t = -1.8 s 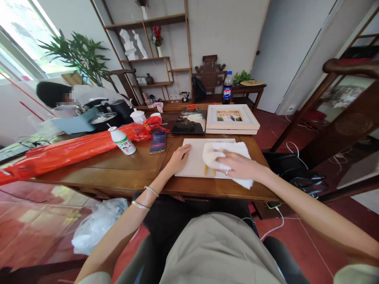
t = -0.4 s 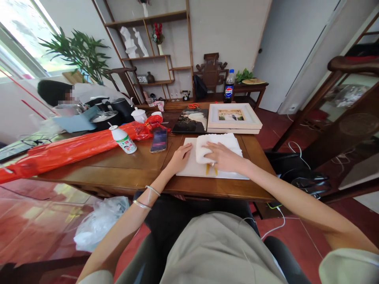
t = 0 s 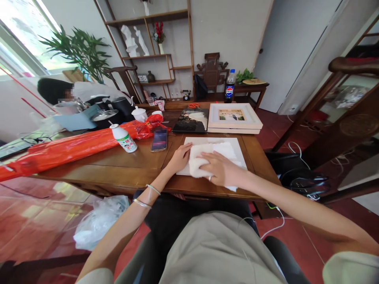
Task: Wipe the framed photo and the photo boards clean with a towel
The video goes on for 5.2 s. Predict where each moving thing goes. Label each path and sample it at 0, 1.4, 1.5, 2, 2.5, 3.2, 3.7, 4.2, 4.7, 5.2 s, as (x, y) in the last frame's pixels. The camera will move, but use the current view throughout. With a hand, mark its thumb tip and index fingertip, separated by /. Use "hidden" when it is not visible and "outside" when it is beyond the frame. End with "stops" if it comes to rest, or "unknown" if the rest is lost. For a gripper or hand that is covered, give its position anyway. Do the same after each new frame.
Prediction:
white towel: (213, 162) (197, 140) (202, 140) (240, 144) (240, 160) (244, 165) (234, 145) (233, 144) (231, 143) (232, 171)
right hand: (210, 176)/(199, 171) (184, 139)/(185, 139) (188, 139)/(189, 139) (231, 145)/(229, 147) (235, 170)/(234, 169) (239, 172)/(230, 170) (223, 148)/(221, 142) unknown

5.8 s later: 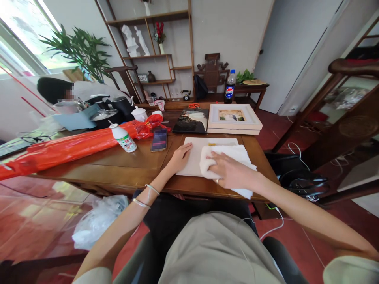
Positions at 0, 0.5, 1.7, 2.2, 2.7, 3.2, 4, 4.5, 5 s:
white towel: (229, 165) (220, 149) (199, 138) (214, 142) (210, 167) (208, 162) (220, 164) (221, 150) (227, 174)
right hand: (218, 178)/(213, 178) (209, 153)/(207, 152) (187, 139)/(189, 139) (203, 145)/(202, 144) (197, 180)/(194, 175) (194, 173)/(192, 172) (210, 174)/(207, 174) (211, 157)/(210, 154) (220, 186)/(217, 186)

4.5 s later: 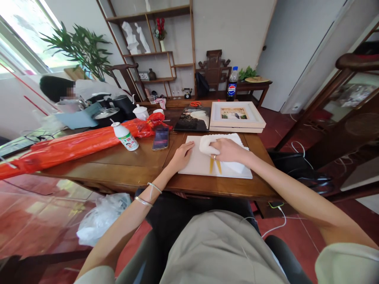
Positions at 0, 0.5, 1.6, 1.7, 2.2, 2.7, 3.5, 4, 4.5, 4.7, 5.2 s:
white towel: (223, 149) (230, 173) (242, 146) (240, 144) (248, 173) (240, 149) (239, 145) (249, 170) (216, 138) (217, 138) (240, 143)
right hand: (214, 156)/(212, 153) (223, 185)/(220, 185) (231, 151)/(233, 150) (229, 148)/(233, 149) (244, 180)/(237, 181) (238, 161)/(230, 161) (232, 150)/(229, 150) (245, 177)/(241, 179) (206, 136)/(207, 138) (206, 135)/(207, 137) (231, 138)/(233, 141)

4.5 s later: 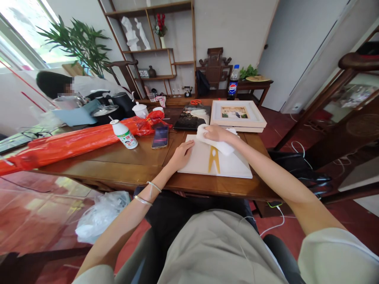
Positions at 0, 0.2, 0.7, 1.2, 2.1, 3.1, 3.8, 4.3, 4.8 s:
white towel: (217, 137) (217, 137) (240, 143) (203, 136) (214, 165) (221, 147) (219, 141) (221, 165) (226, 143)
right hand: (206, 135)/(207, 137) (206, 134)/(207, 136) (232, 138)/(233, 140) (192, 133)/(192, 135) (199, 175)/(195, 170) (217, 159)/(209, 159) (213, 146)/(205, 145) (217, 179)/(208, 178) (220, 150)/(212, 147)

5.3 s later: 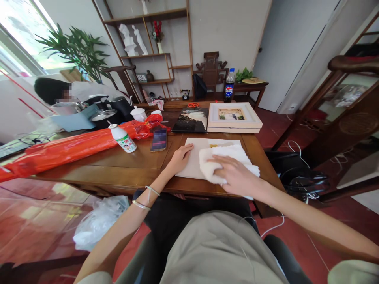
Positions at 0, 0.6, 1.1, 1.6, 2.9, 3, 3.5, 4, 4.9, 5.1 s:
white towel: (228, 165) (245, 167) (245, 162) (247, 169) (234, 149) (231, 145) (226, 164) (211, 154) (202, 137) (222, 138)
right hand: (225, 182)/(213, 178) (237, 177)/(228, 173) (237, 170)/(235, 169) (244, 177)/(237, 179) (221, 146)/(224, 147) (217, 144)/(217, 144) (219, 174)/(210, 173) (198, 172)/(196, 167) (187, 137)/(190, 136) (206, 136)/(209, 136)

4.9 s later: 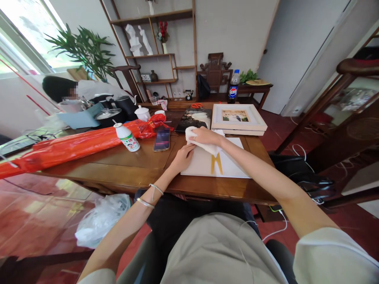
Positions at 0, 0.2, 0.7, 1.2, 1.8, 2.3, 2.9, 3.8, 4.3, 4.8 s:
white towel: (205, 138) (225, 140) (249, 163) (239, 144) (245, 160) (244, 159) (238, 144) (237, 148) (235, 174) (219, 148)
right hand: (190, 138)/(193, 137) (209, 138)/(212, 137) (238, 171)/(240, 169) (234, 149)/(228, 147) (229, 168)/(232, 167) (234, 170)/(236, 171) (227, 140)/(230, 146) (220, 146)/(227, 150) (228, 184)/(219, 187) (208, 157)/(204, 158)

